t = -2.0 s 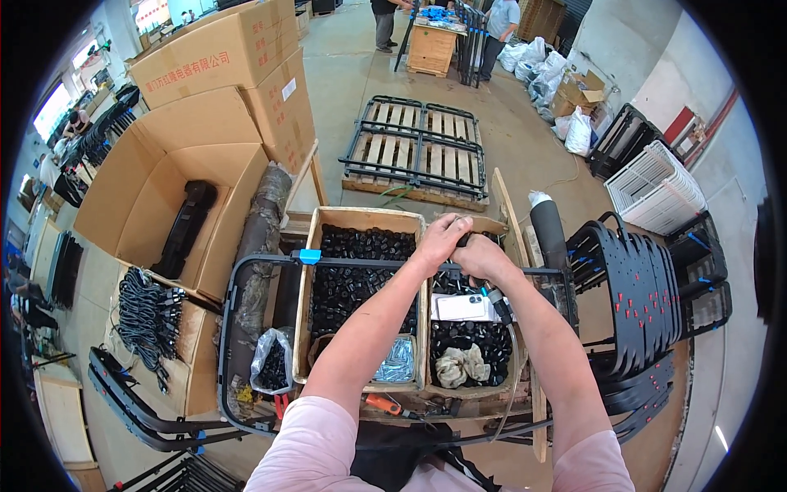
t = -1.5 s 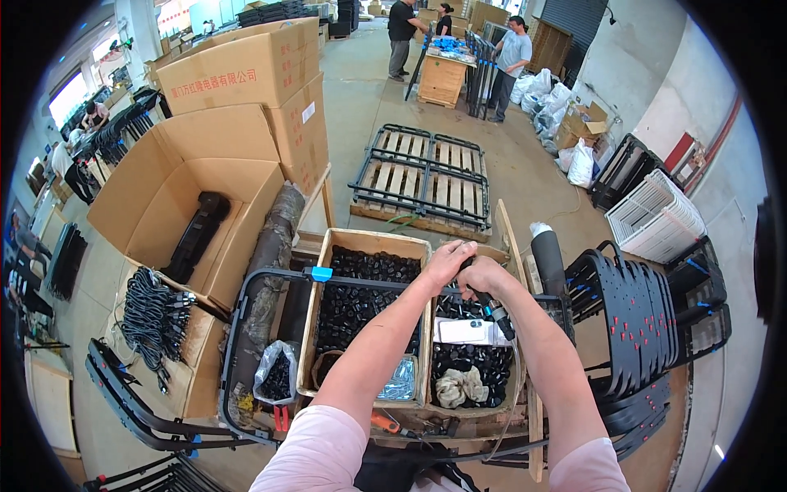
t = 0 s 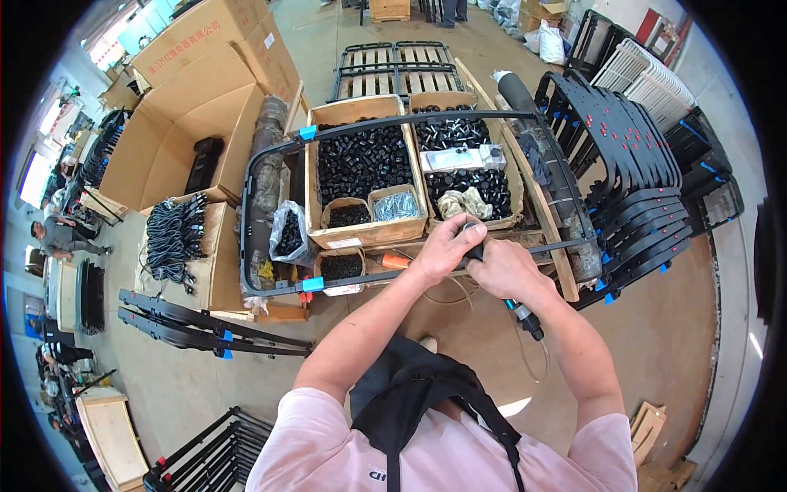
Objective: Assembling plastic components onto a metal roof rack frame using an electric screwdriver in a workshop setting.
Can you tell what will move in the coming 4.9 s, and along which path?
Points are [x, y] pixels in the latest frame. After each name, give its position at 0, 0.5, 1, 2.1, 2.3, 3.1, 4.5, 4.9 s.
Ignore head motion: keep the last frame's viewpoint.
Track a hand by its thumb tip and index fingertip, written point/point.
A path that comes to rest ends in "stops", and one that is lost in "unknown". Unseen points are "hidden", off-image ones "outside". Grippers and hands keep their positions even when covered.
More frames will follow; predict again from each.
black pistol-grip power drill: [473, 246] [472, 250] [478, 250] [322, 201] [322, 195] [321, 192] [317, 195] [329, 193]
left hand: [482, 230]/[484, 231] [482, 237]/[482, 237] [487, 235]/[488, 238] [318, 184]/[314, 201] [315, 179]/[311, 195] [317, 176]/[308, 190] [317, 179]/[303, 192] [329, 177]/[315, 190]
right hand: [472, 266]/[488, 260] [469, 269]/[481, 263] [479, 278]/[484, 267] [333, 217]/[327, 187] [330, 211]/[326, 184] [329, 209]/[328, 180] [326, 212]/[323, 192] [338, 212]/[340, 188]

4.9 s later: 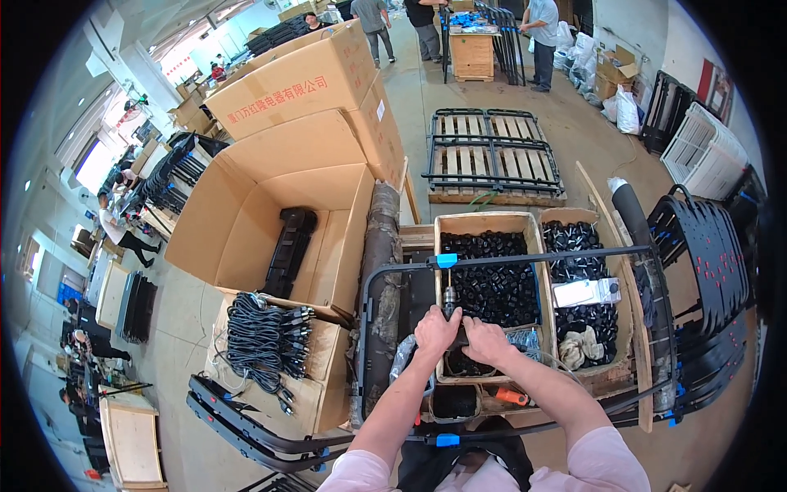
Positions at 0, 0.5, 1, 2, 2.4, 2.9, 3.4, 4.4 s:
black pistol-grip power drill: [456, 327] [456, 326] [454, 323] [455, 317] [459, 317] [462, 326] [467, 394] [442, 472]
left hand: [459, 311]/[439, 318] [458, 309]/[438, 317] [458, 306]/[437, 313] [460, 299]/[438, 304] [463, 301]/[441, 305] [466, 310]/[444, 314] [470, 374]/[468, 378] [437, 456]/[438, 458]
right hand: [465, 350]/[469, 324] [466, 348]/[469, 321] [465, 346]/[469, 316] [464, 338]/[464, 315] [467, 341]/[465, 316] [470, 349]/[469, 323] [478, 422]/[480, 393] [450, 490]/[452, 466]

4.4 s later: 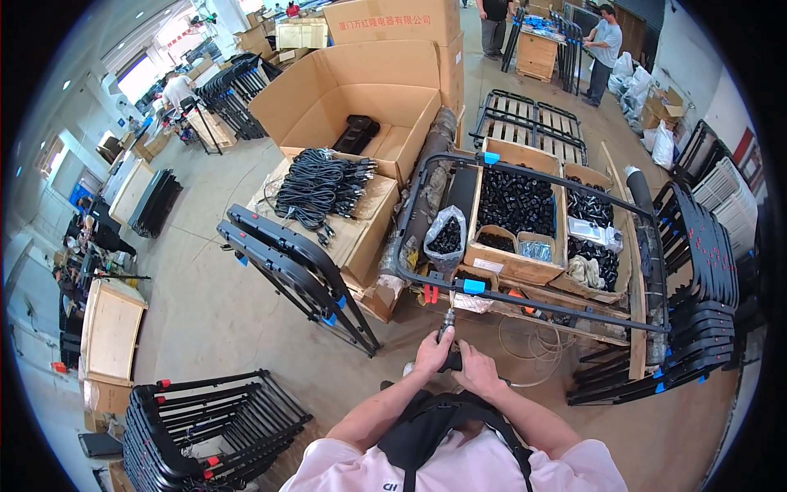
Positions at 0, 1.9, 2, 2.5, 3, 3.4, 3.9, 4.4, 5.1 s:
left hand: [450, 328]/[447, 340] [452, 328]/[443, 339] [451, 332]/[444, 343] [465, 336]/[458, 348] [465, 336]/[457, 347] [465, 333]/[456, 345] [466, 329]/[452, 335] [464, 326]/[449, 331] [460, 340]/[452, 349]
right hand: [455, 373]/[463, 342] [452, 373]/[457, 354] [452, 377]/[458, 357] [460, 379]/[473, 351] [462, 379]/[475, 351] [461, 377]/[475, 348] [465, 373]/[479, 336] [465, 367]/[470, 349] [459, 381]/[466, 362]

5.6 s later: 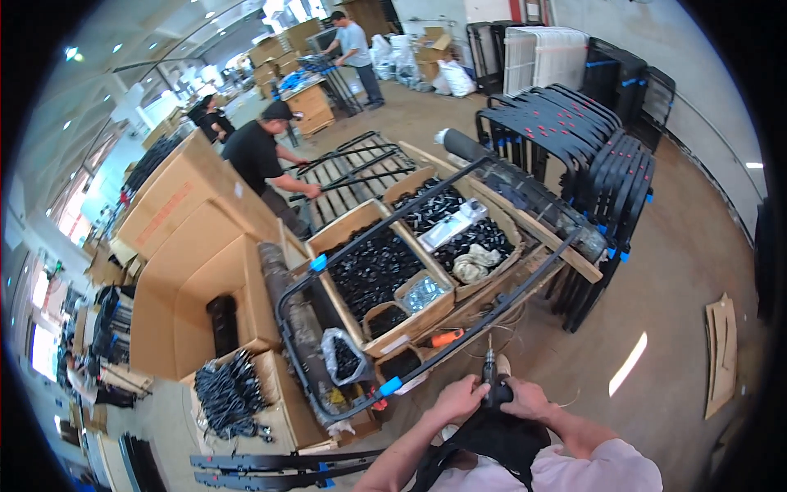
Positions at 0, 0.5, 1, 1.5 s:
black pistol-grip power drill: [494, 386] [522, 303] [516, 308] [511, 287]
left hand: [484, 383]/[475, 381] [473, 260]/[470, 257] [460, 250]/[455, 245] [464, 249]/[459, 239]
right hand: [503, 406]/[508, 385] [530, 309]/[536, 293] [532, 311]/[531, 303] [478, 247]/[480, 246]

